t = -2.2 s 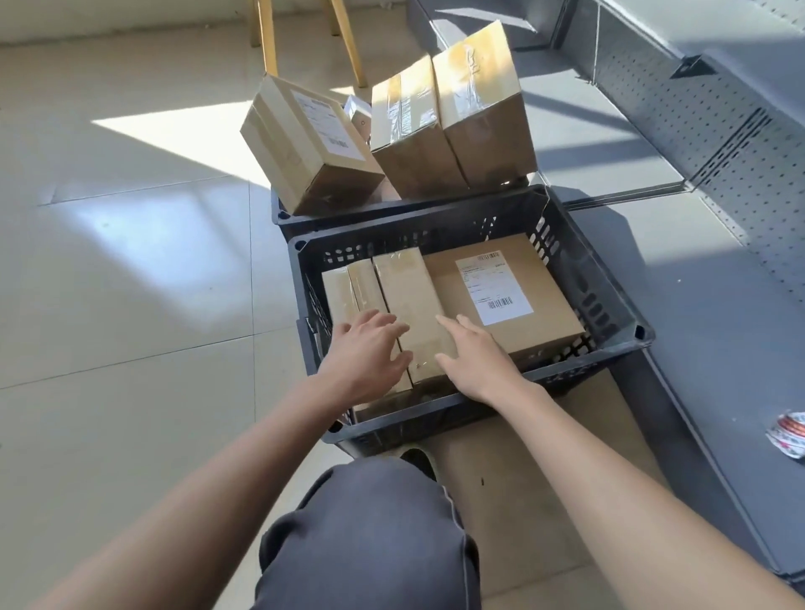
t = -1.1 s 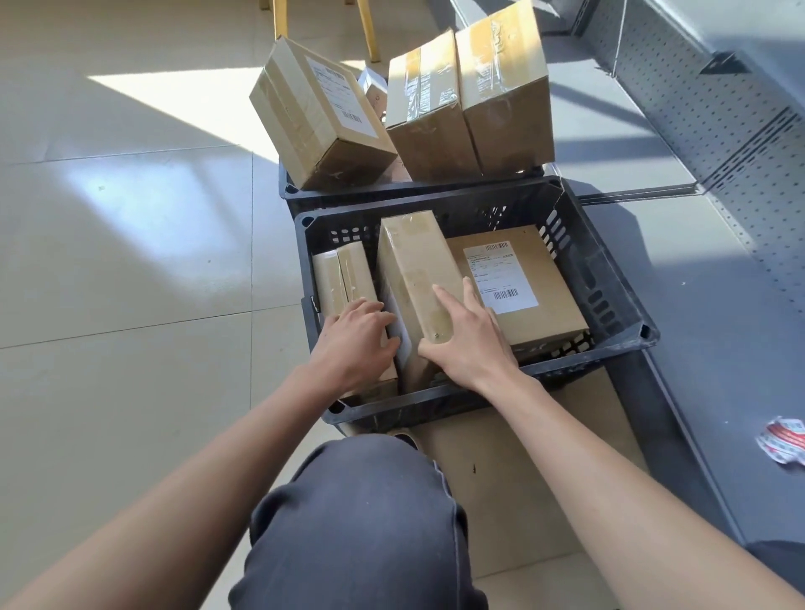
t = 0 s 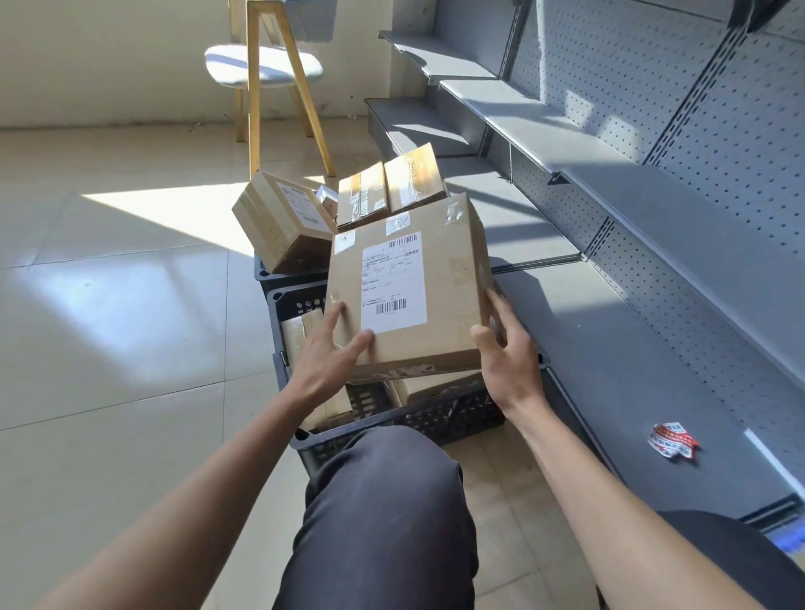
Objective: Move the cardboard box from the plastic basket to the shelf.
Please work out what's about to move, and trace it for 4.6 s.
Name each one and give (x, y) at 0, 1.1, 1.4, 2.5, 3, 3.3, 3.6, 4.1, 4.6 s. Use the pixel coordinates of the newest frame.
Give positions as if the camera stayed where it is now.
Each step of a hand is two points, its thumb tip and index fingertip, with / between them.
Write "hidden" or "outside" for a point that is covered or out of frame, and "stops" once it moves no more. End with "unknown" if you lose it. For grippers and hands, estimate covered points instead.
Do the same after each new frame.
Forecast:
cardboard box with torn tape: (407, 289) (578, 301) (791, 357) hidden hidden hidden hidden hidden hidden
left hand: (372, 328)/(342, 297) (532, 362)/(513, 294) (709, 421)/(689, 328) outside unknown
right hand: (471, 320)/(483, 287) (581, 397)/(649, 331) (769, 478)/outside unknown

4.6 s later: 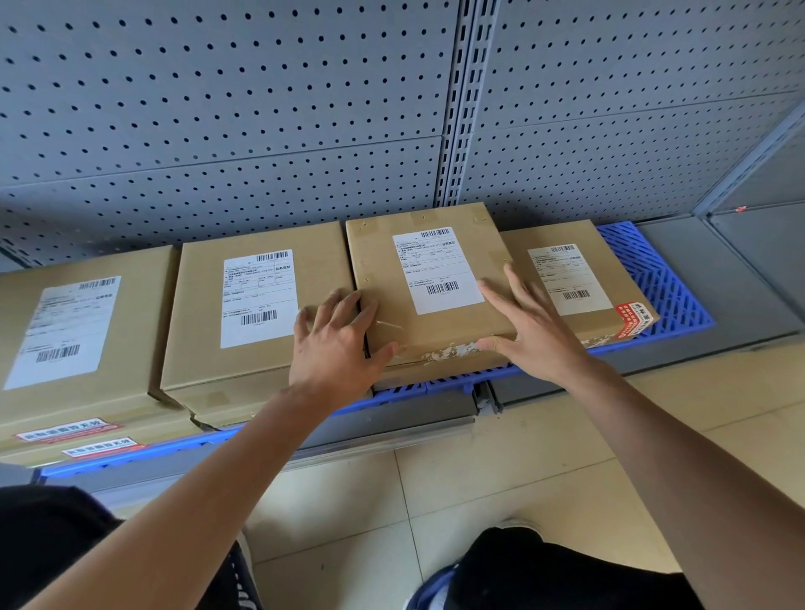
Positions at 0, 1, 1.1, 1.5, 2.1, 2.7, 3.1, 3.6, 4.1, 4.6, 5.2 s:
left hand: (395, 341)/(372, 299) (260, 379)/(250, 344) (205, 394)/(196, 359) outside outside unknown
right hand: (477, 342)/(484, 278) (341, 360)/(353, 326) (289, 367)/(304, 329) outside outside outside unknown

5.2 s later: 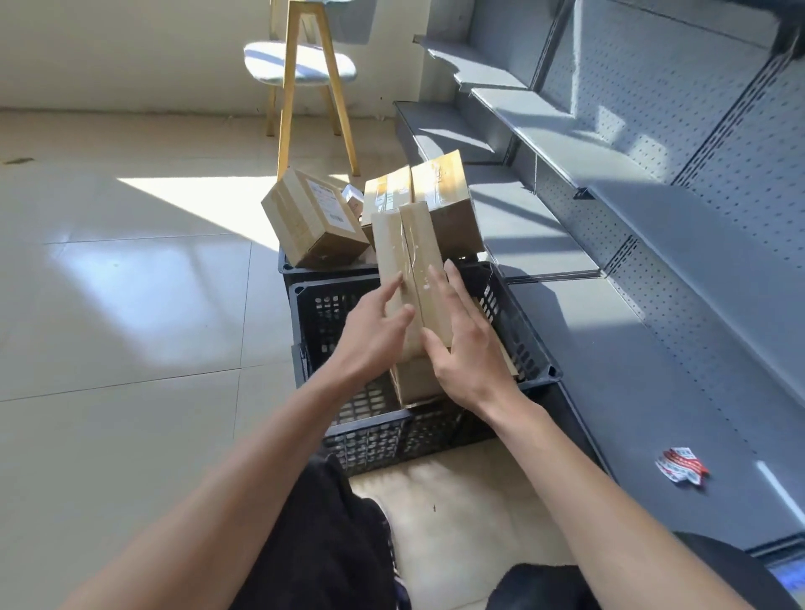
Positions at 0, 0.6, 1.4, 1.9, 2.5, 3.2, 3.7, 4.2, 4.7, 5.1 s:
flat cardboard box with label: (413, 289) (432, 266) (420, 260) (444, 265) (482, 259) (801, 363) outside hidden hidden hidden
left hand: (411, 300)/(399, 265) (476, 317)/(410, 257) (413, 295)/(351, 245) (400, 294)/(367, 248) (445, 315)/(411, 252) (698, 421)/(698, 323) outside unknown
right hand: (418, 331)/(432, 262) (477, 325)/(476, 249) (472, 326)/(490, 291) (489, 322)/(517, 281) (510, 331)/(550, 285) outside outside unknown

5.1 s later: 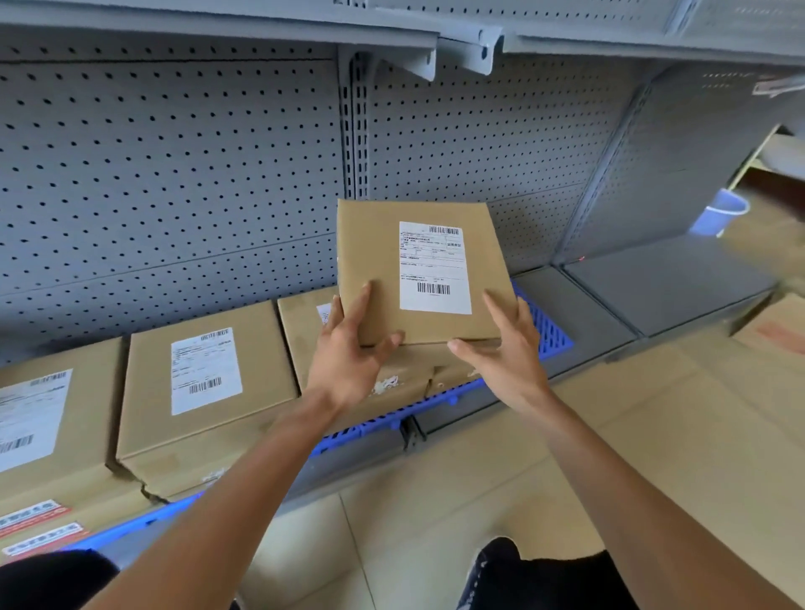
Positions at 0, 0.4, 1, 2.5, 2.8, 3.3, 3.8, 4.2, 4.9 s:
flat cardboard box with label: (423, 274) (477, 258) (481, 279) (462, 296) (466, 304) (466, 304) (466, 304) (466, 304) hidden
left hand: (399, 332)/(367, 278) (465, 306)/(437, 261) (466, 330)/(452, 282) (453, 342)/(436, 316) (449, 335)/(435, 313) (379, 354)/(365, 329) (157, 444)/(145, 402) outside unknown
right hand: (449, 342)/(489, 290) (505, 296)/(531, 265) (516, 301)/(532, 278) (490, 319)/(493, 313) (485, 322)/(484, 315) (426, 352)/(421, 335) (222, 421)/(218, 385) outside outside

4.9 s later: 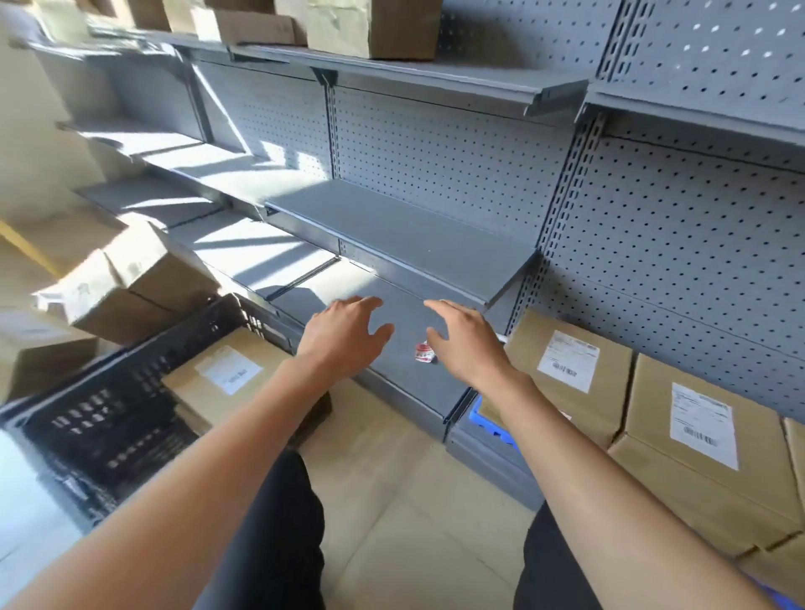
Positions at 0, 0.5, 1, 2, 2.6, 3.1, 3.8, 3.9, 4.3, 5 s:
square cardboard box with label: (226, 375) (226, 375) (226, 375) (228, 377) (216, 382) (200, 368) (184, 320) (186, 310) (277, 290) (529, 308)
left hand: (393, 320)/(382, 295) (188, 347)/(186, 334) (188, 380)/(181, 374) (222, 405)/(213, 387) (217, 410)/(189, 395) (211, 400)/(174, 384) (187, 364)/(141, 328) (190, 359)/(143, 318) (265, 341)/(237, 288) (504, 356)/(497, 300)
right hand: (432, 328)/(429, 302) (261, 348)/(256, 323) (242, 367)/(240, 352) (255, 378)/(257, 354) (240, 397)/(239, 361) (222, 384)/(224, 347) (209, 362)/(214, 310) (214, 357)/(219, 303) (297, 357)/(312, 292) (533, 387)/(563, 328)

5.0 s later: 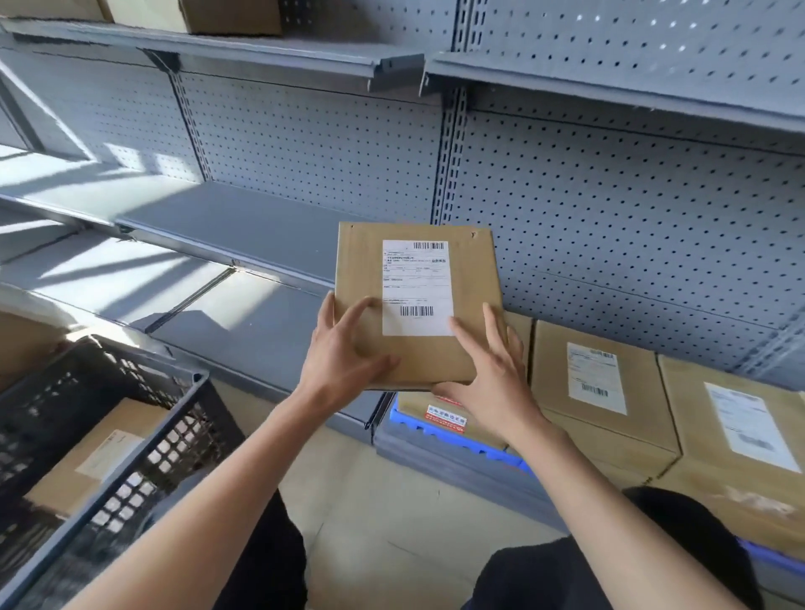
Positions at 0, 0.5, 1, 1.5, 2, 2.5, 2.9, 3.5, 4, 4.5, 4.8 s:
square cardboard box with label: (416, 302) (485, 302) (481, 310) (481, 315) (478, 315) (477, 315) (478, 319) (478, 319) (478, 319) hidden hidden
left hand: (396, 359)/(380, 299) (460, 335)/(450, 300) (453, 335)/(446, 309) (448, 329)/(448, 308) (426, 324)/(430, 313) (423, 324)/(429, 312) (432, 326)/(441, 319) (438, 349)/(429, 326) (250, 356)/(249, 327) outside outside
right hand: (432, 385)/(454, 317) (490, 362)/(511, 315) (486, 359)/(508, 323) (494, 353)/(507, 326) (495, 353)/(506, 325) (495, 351)/(505, 324) (495, 352)/(504, 327) (495, 356)/(499, 324) (326, 371)/(313, 341) (25, 444)/(14, 415) (21, 452)/(10, 433)

